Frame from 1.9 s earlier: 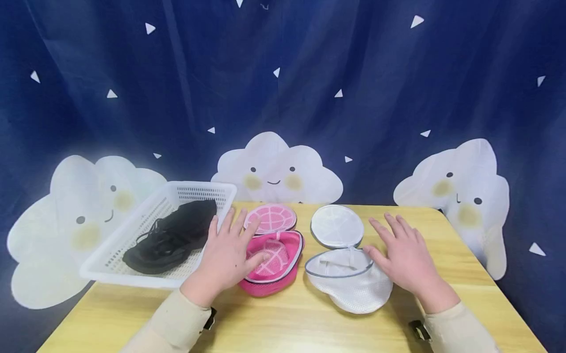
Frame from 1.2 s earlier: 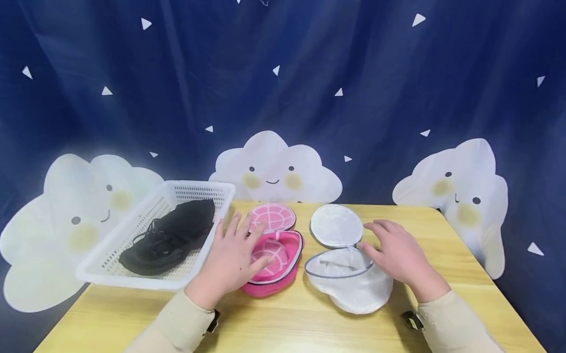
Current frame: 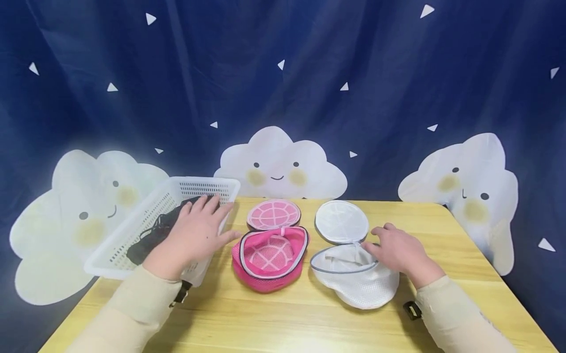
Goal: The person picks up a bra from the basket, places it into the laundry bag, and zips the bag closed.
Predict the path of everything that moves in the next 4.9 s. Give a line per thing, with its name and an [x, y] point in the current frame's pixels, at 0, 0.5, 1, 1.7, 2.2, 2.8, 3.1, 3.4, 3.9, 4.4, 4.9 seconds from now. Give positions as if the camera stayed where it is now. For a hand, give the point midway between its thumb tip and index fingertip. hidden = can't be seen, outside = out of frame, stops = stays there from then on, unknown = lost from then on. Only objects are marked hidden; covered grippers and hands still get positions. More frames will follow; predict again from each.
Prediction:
black bra: [173, 218] [173, 218] [173, 218] [193, 204] [200, 203] [204, 215] [203, 210] [202, 206] [196, 190] [202, 181] [228, 170]
left hand: [235, 218] [211, 204] [208, 203] [206, 224] [202, 224] [195, 218] unknown
right hand: [366, 241] [371, 257] stops

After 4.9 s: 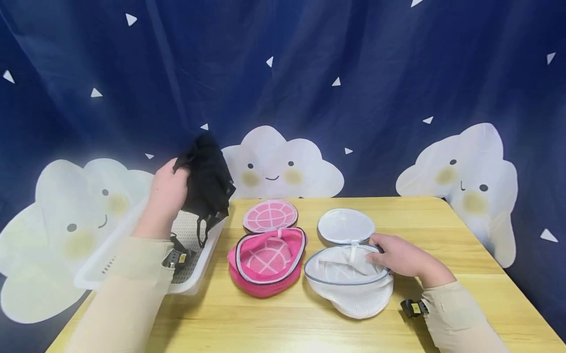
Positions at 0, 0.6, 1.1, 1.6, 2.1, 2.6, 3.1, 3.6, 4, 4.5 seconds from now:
black bra: [206, 180] [236, 174] [283, 175] [332, 197] [342, 229] [353, 243] [356, 247] [357, 254] [349, 255] [353, 256]
white mesh laundry bag: [348, 273] [346, 273] [344, 273] [343, 277] [343, 284] [348, 284] [354, 277] [358, 274] stops
left hand: [183, 166] [212, 164] [258, 157] [310, 182] [323, 212] [333, 230] [337, 242] [333, 252] [328, 263] [332, 252]
right hand: [370, 257] [369, 258] [366, 258] [366, 260] [366, 255] [368, 243] [373, 236] [372, 231] stops

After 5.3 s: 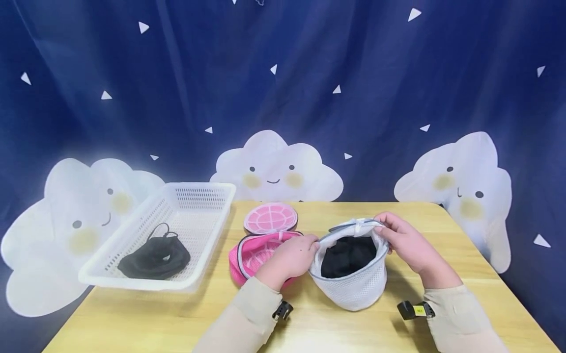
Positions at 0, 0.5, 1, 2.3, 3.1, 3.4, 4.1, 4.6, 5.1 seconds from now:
white mesh laundry bag: [350, 273] [351, 271] [347, 262] [348, 273] stops
left hand: [319, 247] [317, 245] [304, 230] [327, 234] [327, 232] [328, 235] [332, 241] [330, 244] [316, 231]
right hand: [373, 229] [367, 232] [379, 228] [371, 233] [359, 233] [354, 239] [352, 241] [351, 244] [351, 239]

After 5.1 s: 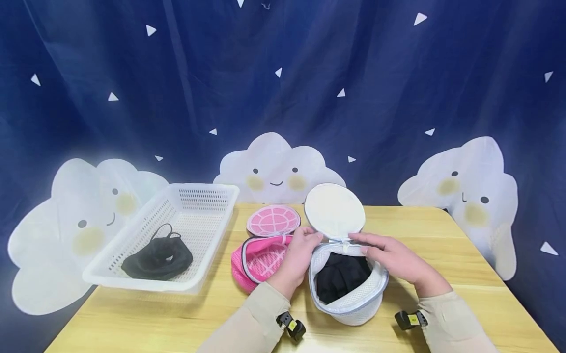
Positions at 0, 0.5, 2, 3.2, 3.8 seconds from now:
left hand: [319, 234] [322, 230] [329, 241] [327, 238] [333, 244]
right hand: [354, 243] [359, 242] [370, 236] [377, 238] [375, 243]

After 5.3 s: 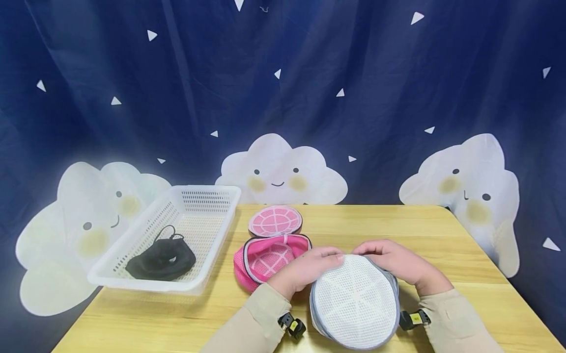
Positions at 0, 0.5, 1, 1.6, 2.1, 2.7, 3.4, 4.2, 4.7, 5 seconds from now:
white mesh laundry bag: [355, 300] [355, 300] [353, 298] [349, 288] [345, 275] [365, 262] [363, 260] [357, 291] [355, 299] [352, 298]
left hand: [346, 260] [345, 261] [345, 261] [336, 251] [325, 239] [335, 243] [334, 237] [341, 251] [346, 258] [342, 254]
right hand: [355, 260] [359, 259] [362, 255] [372, 248] [376, 240] [389, 223] [386, 226] [363, 245] stops

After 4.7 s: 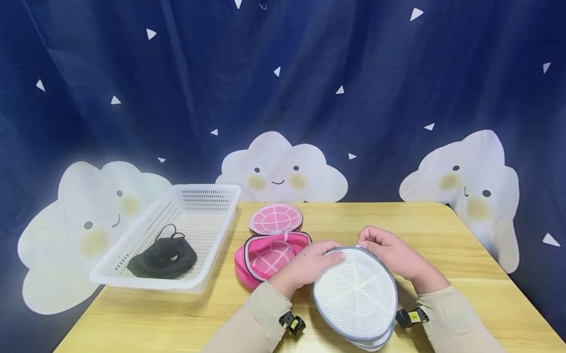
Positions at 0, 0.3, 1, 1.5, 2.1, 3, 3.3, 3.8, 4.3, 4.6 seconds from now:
white mesh laundry bag: [356, 296] [353, 294] [347, 282] [346, 280] [348, 280] [351, 297] [349, 293] [346, 287] [343, 277] [346, 278]
left hand: [347, 255] [343, 251] [331, 240] [328, 238] [330, 239] [340, 260] [338, 253] [335, 247] [328, 242] [329, 244]

